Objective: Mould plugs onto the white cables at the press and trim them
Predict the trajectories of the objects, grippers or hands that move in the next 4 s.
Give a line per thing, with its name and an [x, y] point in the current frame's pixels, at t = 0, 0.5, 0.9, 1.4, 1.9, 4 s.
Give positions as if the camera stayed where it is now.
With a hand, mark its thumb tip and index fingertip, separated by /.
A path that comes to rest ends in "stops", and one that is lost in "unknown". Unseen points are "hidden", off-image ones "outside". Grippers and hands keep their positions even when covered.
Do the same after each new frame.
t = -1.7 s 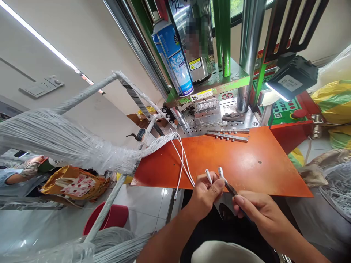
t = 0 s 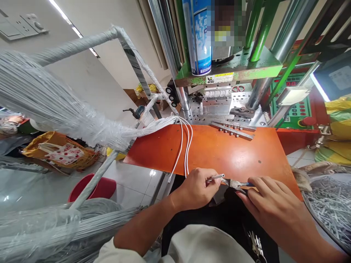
blue-handled cutting pliers: [239, 186] [237, 186] [235, 200] [238, 185] [236, 193] outside
white cable: [186, 153] [187, 154] [188, 150] [191, 151] [192, 149] [194, 150]
white cable: [190, 148] [191, 148] [191, 147] [194, 147] [195, 147] [200, 149]
left hand: [221, 179]/[208, 188] [223, 180]/[213, 190] [220, 179]/[222, 188] [222, 181]/[217, 192] [221, 182]/[223, 188] [221, 186]/[219, 191]
right hand: [243, 194]/[250, 200] [240, 192]/[249, 200] [236, 193]/[237, 220] [238, 191]/[243, 197] [235, 197]/[240, 216] outside

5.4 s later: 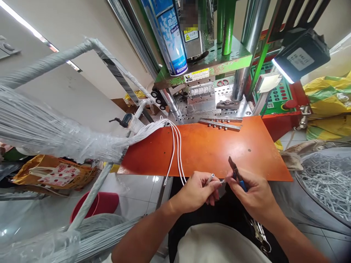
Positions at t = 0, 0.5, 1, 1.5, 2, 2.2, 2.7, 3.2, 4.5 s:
blue-handled cutting pliers: [237, 175] [226, 173] [208, 184] [207, 180] [209, 180] [210, 180] [211, 179] stops
white cable: [179, 157] [179, 156] [178, 145] [178, 150] stops
white cable: [181, 152] [182, 151] [181, 140] [183, 147] [182, 147] [182, 147] [182, 149] [183, 148] [184, 146]
left hand: [222, 180]/[220, 192] [221, 186]/[221, 174] [182, 169]/[185, 163] [191, 175]/[196, 176] [194, 176]/[200, 177] [195, 175]/[201, 178] [196, 177]/[203, 178] [198, 176]/[205, 177] [201, 171]/[207, 174]
right hand: [227, 180]/[228, 185] [216, 179]/[214, 181] [211, 193]/[210, 197] [209, 186]/[211, 192] [210, 184]/[216, 194] [212, 184]/[216, 192] [212, 183]/[218, 191] [214, 182]/[221, 190] [217, 180]/[225, 192]

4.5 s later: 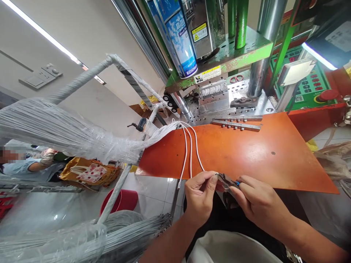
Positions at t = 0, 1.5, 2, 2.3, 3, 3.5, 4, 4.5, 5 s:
blue-handled cutting pliers: [230, 183] [231, 183] [241, 180] [235, 184] [236, 188] [243, 187] [241, 190] [240, 193] [247, 195]
white cable: [197, 149] [198, 148] [199, 148] [199, 148] [199, 149] [201, 148] [201, 149] [204, 149] [206, 151]
left hand: [216, 177]/[223, 179] [211, 174]/[218, 181] [214, 175]/[220, 181] [216, 175]/[221, 180] [217, 178]/[223, 184] [215, 176]/[222, 181] [218, 178]/[224, 183] [221, 179]/[227, 185] [232, 189]/[233, 190]
right hand: [235, 187]/[245, 201] [233, 188]/[240, 198] [242, 187]/[253, 199] [236, 189]/[243, 197] [239, 192]/[246, 203] [242, 194]/[254, 206] [242, 196]/[251, 209] [242, 199]/[255, 215] [243, 203]/[254, 216]

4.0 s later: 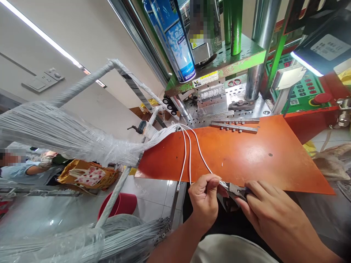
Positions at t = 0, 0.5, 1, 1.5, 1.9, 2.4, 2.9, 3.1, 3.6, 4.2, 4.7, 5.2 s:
blue-handled cutting pliers: [239, 191] [238, 194] [244, 196] [243, 215] [260, 239] [261, 217] [255, 209] [254, 207] [257, 210] [259, 203] [262, 206] [268, 205]
white cable: [200, 150] [203, 151] [205, 153] [212, 163] [223, 177] [228, 161] [226, 154] [225, 153] [227, 156] [227, 153] [226, 155] [229, 155]
left hand: [216, 180]/[222, 184] [219, 180]/[225, 186] [230, 190]/[231, 191] [232, 203]/[233, 205] [248, 219]/[245, 217] [240, 216]/[243, 203] [235, 209]/[241, 197] [233, 210]/[242, 198] [231, 210]/[242, 201] [234, 211]/[244, 200] [234, 213]/[243, 202] [235, 213]/[248, 205]
right hand: [240, 197]/[249, 210] [240, 200]/[253, 216] [241, 204]/[252, 217] [245, 222]/[257, 241] [271, 242]/[268, 261] [264, 227]/[269, 238] [257, 218]/[261, 227] [256, 216]/[260, 225] [261, 217]/[274, 233] [263, 210]/[268, 222] [267, 212]/[277, 228] [270, 210]/[274, 221]

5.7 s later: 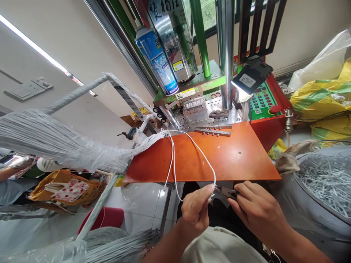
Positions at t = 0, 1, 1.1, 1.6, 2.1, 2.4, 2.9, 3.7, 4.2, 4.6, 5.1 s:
blue-handled cutting pliers: [229, 193] [219, 189] [221, 198] [220, 185] [225, 202] [222, 186] [218, 186] [217, 198] [216, 182] [209, 183] [207, 172]
white cable: [201, 152] [179, 152] [176, 155] [188, 151] [181, 154] [187, 151] [181, 153] [178, 157] [182, 149] [172, 151] [183, 139]
left hand: [205, 201]/[213, 191] [207, 180]/[203, 191] [204, 181]/[202, 193] [201, 174]/[203, 186] [204, 180]/[202, 190] [202, 175]/[207, 182] [201, 176]/[207, 182] [202, 179]/[200, 184] [202, 169]/[202, 180] [191, 167]/[189, 184] [193, 159]/[192, 173]
right hand: [231, 197]/[238, 208] [219, 199]/[236, 215] [223, 205]/[234, 226] [220, 193]/[226, 199] [223, 198]/[237, 219] [221, 197]/[227, 208] [219, 195]/[226, 205] [217, 199]/[221, 218] [215, 188]/[224, 201] [211, 185]/[224, 204] [207, 177]/[215, 190]

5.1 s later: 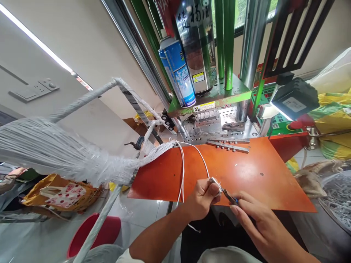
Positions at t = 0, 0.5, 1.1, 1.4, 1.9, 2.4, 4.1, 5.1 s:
blue-handled cutting pliers: [233, 200] [233, 200] [235, 202] [234, 209] [235, 197] [231, 185] [308, 185] hidden
white cable: [202, 157] [203, 157] [193, 166] [193, 166] [195, 162] [193, 158] [189, 171] [195, 186]
white moulded plug piece: hidden hidden hidden hidden [225, 175] [221, 166] [286, 166] hidden
left hand: [217, 185]/[214, 199] [216, 184]/[218, 197] [217, 189]/[213, 205] [218, 191]/[209, 205] [227, 186]/[222, 193] [223, 175]/[217, 186] [230, 193]/[231, 194] [238, 217]/[238, 223]
right hand: [234, 207]/[243, 224] [234, 207]/[246, 226] [235, 212]/[245, 227] [235, 215]/[246, 239] [234, 206]/[238, 221] [230, 194]/[232, 207] [296, 191]/[297, 192] unknown

